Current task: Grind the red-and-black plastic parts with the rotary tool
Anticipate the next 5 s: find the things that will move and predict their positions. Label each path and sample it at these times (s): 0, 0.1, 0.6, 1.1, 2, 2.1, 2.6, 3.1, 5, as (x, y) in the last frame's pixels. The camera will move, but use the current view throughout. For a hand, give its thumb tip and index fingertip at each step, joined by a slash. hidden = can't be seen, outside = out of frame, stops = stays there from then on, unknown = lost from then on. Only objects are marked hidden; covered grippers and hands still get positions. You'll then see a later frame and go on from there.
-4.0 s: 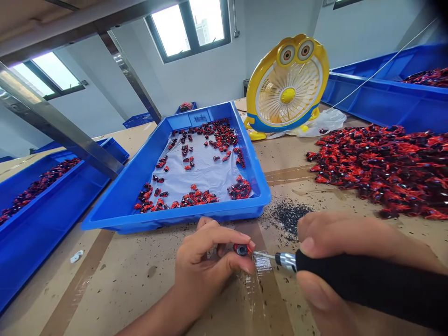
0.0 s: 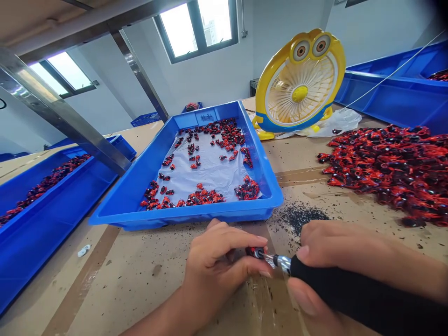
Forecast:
black rotary tool: (364, 298) (364, 296) (357, 296) (356, 292) (392, 274) (396, 274) (404, 289) (379, 306) (415, 277)
left hand: (286, 267)/(272, 249) (287, 267)/(270, 247) (287, 263)/(271, 252) (288, 266)/(269, 252) (284, 269)/(268, 247) (284, 271)/(268, 248) (285, 268)/(272, 251) (286, 271)/(276, 248) (272, 267)/(257, 247)
right hand: (292, 272)/(298, 268) (291, 272)/(296, 268) (291, 265)/(299, 270) (289, 261)/(297, 262) (325, 255)/(336, 250) (326, 252)/(339, 251) (303, 261)/(322, 262) (295, 267)/(306, 276) (332, 267)/(327, 243)

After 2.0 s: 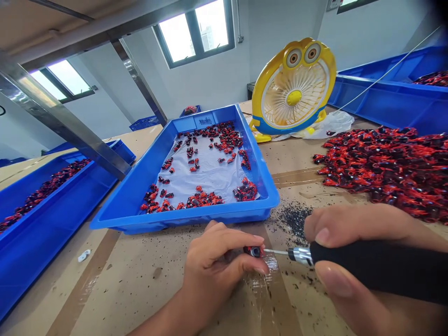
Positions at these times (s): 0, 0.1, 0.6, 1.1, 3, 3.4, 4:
black rotary tool: (374, 266) (378, 265) (384, 278) (364, 297) (392, 267) (395, 272) (381, 261)
left hand: (279, 266)/(265, 246) (279, 268)/(264, 247) (280, 265)/(268, 250) (281, 268)/(273, 247) (268, 265)/(254, 247) (271, 269)/(253, 245) (276, 263)/(259, 247)
right hand: (317, 252)/(326, 246) (317, 248)/(328, 247) (296, 258)/(312, 258) (290, 264)/(299, 271) (321, 261)/(317, 239) (311, 261)/(322, 244) (303, 243)/(311, 238)

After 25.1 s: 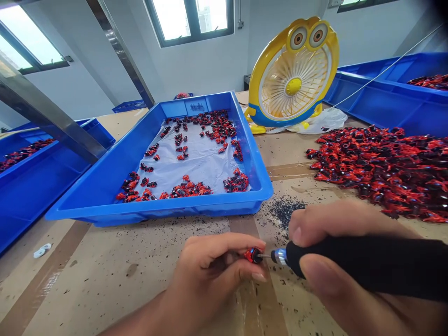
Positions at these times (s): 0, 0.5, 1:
left hand: (265, 261)/(269, 250) (267, 270)/(261, 253) (270, 278)/(247, 253)

